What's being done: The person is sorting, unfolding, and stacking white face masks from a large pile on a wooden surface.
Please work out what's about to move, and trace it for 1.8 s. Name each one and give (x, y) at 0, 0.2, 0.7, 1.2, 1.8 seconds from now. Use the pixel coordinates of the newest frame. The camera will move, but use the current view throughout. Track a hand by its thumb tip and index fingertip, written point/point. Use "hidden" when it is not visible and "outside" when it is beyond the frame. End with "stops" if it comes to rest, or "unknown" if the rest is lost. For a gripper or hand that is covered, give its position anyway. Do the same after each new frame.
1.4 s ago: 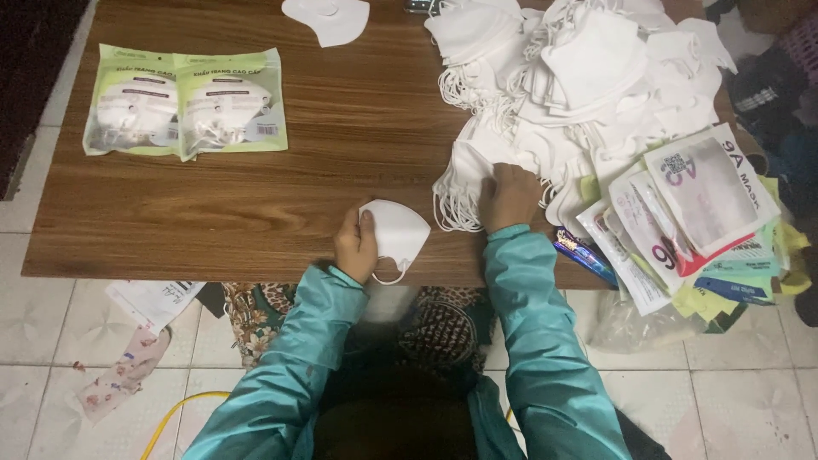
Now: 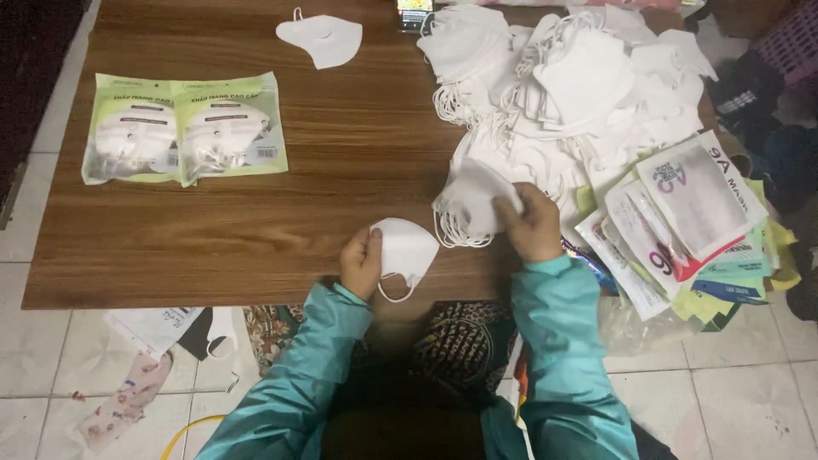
white folded face mask: (477, 199) (442, 240) (415, 256) stops
right hand: (497, 204)/(499, 194) (453, 243)/(455, 230) (425, 257)/(431, 250) (487, 214)/(488, 210) (484, 211)/(519, 189)

